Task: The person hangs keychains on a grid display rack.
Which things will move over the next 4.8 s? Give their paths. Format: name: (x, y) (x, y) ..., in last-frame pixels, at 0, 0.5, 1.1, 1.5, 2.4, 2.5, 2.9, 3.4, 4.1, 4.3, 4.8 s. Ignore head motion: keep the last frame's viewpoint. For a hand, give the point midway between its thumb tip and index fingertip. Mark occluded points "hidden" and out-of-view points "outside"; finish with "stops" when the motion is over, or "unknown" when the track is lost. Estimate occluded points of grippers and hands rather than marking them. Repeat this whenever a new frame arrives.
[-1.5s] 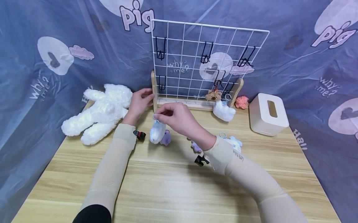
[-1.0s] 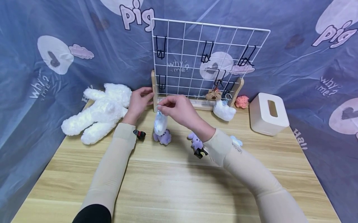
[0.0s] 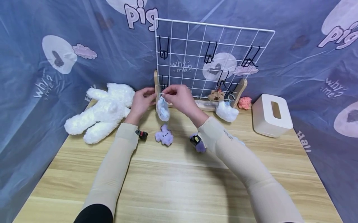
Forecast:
right hand: (166, 94) (168, 91) (170, 89) (171, 88) (174, 87) (175, 87) (186, 89) (204, 97) (234, 119) (234, 124) (232, 133)

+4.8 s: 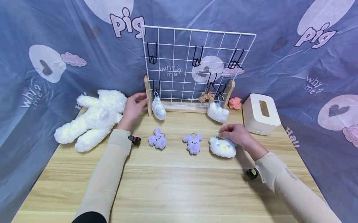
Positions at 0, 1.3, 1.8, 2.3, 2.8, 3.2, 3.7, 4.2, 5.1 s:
white cat plush keychain: (223, 147) (222, 149) (223, 148) (223, 148) (223, 146) (222, 142) (223, 135) (223, 128) (224, 111)
right hand: (224, 133) (223, 137) (223, 138) (223, 135) (226, 128) (229, 123) (231, 120) (232, 114) (238, 95)

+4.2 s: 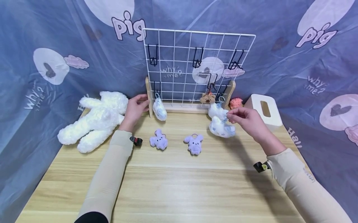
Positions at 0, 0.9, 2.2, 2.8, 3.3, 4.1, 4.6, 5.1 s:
white cat plush keychain: (222, 128) (224, 110) (235, 91) (234, 90) (231, 89) (229, 85) stops
right hand: (233, 115) (239, 96) (250, 70) (248, 68) (246, 68) (244, 66) stops

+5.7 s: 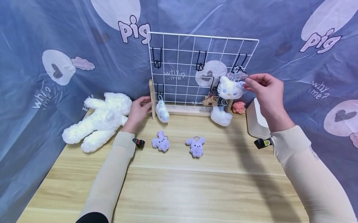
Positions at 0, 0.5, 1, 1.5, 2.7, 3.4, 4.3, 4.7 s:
right hand: (252, 77) (237, 94) (220, 107) (208, 120) (201, 138) (201, 139) (202, 136) (202, 134)

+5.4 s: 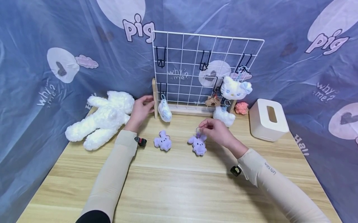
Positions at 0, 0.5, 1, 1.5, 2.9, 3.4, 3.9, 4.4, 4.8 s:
purple bunny plush keychain: (199, 145) (199, 142) (196, 128) (199, 119) (206, 89) (204, 88) (200, 87) (200, 83) (199, 82)
right hand: (204, 130) (204, 127) (206, 119) (208, 107) (214, 68) (213, 68) (212, 68) (211, 65) (211, 63)

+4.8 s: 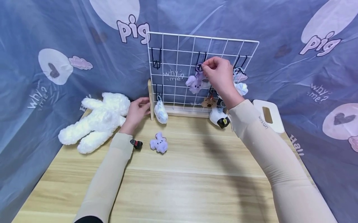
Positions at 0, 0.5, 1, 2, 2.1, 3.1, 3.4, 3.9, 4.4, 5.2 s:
right hand: (207, 64) (208, 64) (208, 67) (197, 89) (195, 92) (172, 121) (166, 127) (161, 133) (159, 137) (163, 139)

